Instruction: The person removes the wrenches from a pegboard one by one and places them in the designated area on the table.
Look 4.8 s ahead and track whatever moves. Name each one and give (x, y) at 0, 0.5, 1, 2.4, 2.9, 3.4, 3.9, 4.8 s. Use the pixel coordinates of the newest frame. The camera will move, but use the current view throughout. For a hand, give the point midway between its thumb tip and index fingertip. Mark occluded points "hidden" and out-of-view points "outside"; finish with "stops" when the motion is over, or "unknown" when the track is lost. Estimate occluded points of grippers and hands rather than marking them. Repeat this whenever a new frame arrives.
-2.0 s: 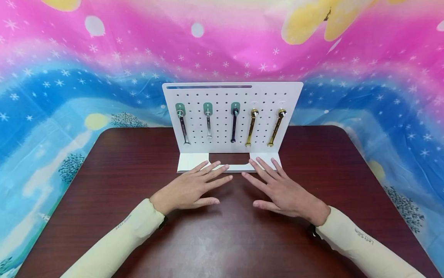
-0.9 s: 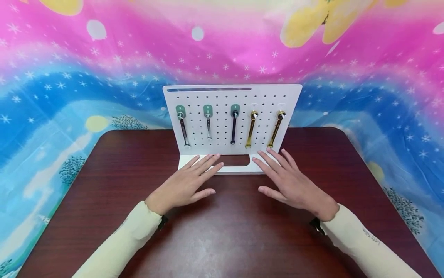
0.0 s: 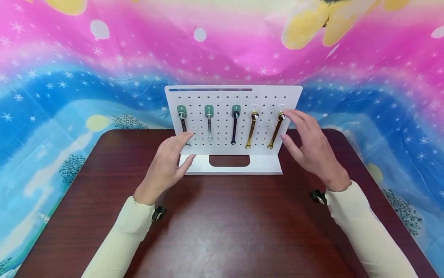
large silver wrench: (185, 130) (185, 130) (185, 130) (186, 131) (187, 134) (185, 137) (183, 142) (167, 159)
left hand: (195, 145) (183, 135) (182, 131) (188, 129) (187, 132) (184, 132) (183, 134) (170, 150)
right hand: (287, 124) (295, 96) (298, 85) stops

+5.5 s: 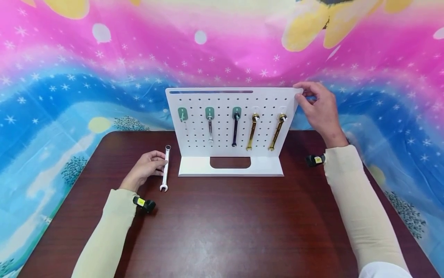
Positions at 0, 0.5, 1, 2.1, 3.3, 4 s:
left hand: (169, 160) (168, 160) (170, 161) (192, 150) (216, 134) (216, 138)

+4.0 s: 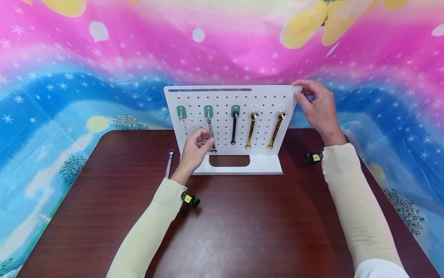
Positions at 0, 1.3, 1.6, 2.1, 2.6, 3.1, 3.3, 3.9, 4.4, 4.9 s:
small silver wrench: (211, 134) (210, 138) (204, 143) (184, 154) (166, 159) (162, 164) (160, 165) stops
left hand: (215, 137) (212, 137) (207, 141) (187, 151) (168, 158) (164, 162) (162, 164) stops

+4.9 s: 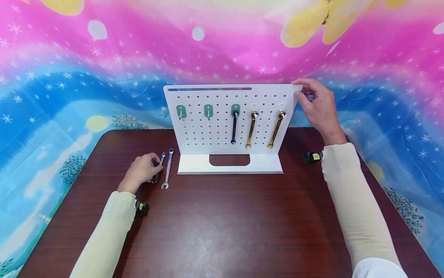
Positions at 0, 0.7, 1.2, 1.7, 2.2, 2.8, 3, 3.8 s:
left hand: (161, 166) (166, 162) (201, 156) (225, 146) (235, 137) (242, 136) (241, 138) (240, 142)

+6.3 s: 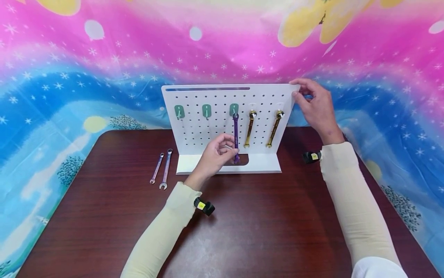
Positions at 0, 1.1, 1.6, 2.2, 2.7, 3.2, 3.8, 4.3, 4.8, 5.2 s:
purple wrench: (236, 138) (237, 139) (236, 139) (218, 148) (193, 155) (166, 158) (150, 157) (147, 161) (148, 165) (148, 168)
left hand: (239, 146) (240, 146) (240, 146) (220, 155) (196, 164) (169, 163) (151, 161) (148, 165) (148, 169) (149, 172)

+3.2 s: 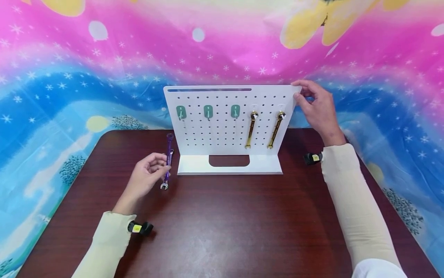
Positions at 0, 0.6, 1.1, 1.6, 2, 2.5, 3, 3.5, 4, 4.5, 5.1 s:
purple wrench: (168, 158) (151, 157) (148, 161) (149, 165) (149, 168) stops
left hand: (170, 163) (152, 161) (149, 165) (149, 169) (150, 172) (149, 173) (152, 171) (180, 164) (224, 158) (246, 144) (255, 138)

